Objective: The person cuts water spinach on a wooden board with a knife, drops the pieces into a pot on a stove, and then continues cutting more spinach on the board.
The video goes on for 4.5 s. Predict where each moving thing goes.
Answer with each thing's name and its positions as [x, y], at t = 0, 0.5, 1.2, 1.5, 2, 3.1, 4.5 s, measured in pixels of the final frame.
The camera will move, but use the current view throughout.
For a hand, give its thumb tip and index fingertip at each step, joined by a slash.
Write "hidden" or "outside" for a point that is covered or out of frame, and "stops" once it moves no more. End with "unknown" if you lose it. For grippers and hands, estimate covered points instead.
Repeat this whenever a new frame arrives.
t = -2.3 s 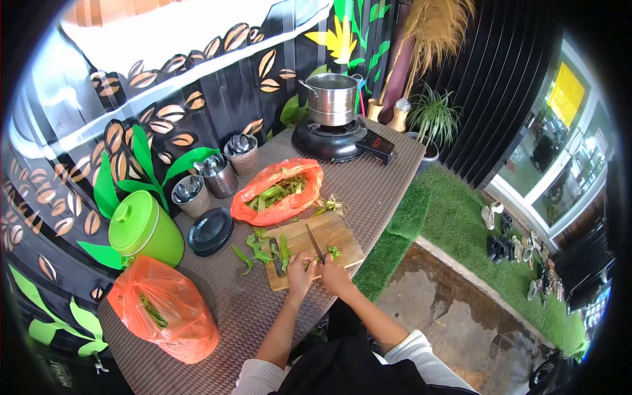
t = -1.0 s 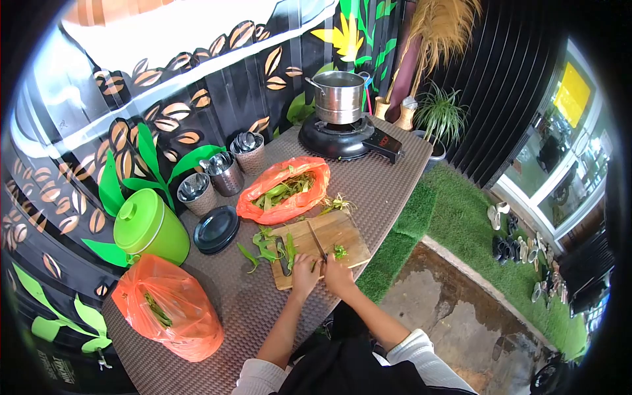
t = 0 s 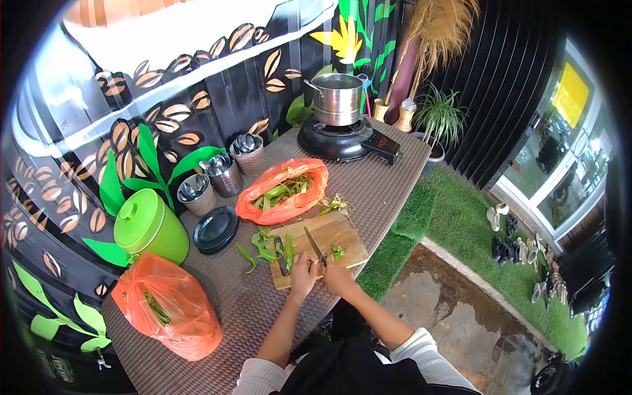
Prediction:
long green spinach stalk: [288, 251] [288, 251] [288, 251] [288, 251] [288, 251] [288, 251] [292, 238]
left hand: [315, 259]/[311, 258] [317, 260]/[313, 259] [321, 261]/[318, 260] [321, 260]/[319, 258] [320, 262]/[319, 260] [318, 263]/[314, 259] [296, 231]/[297, 229]
right hand: [324, 266]/[331, 262] [328, 266]/[336, 262] [328, 267]/[335, 262] [330, 278]/[336, 269] [325, 274]/[335, 269] [326, 268]/[333, 261] [329, 259]/[335, 253]

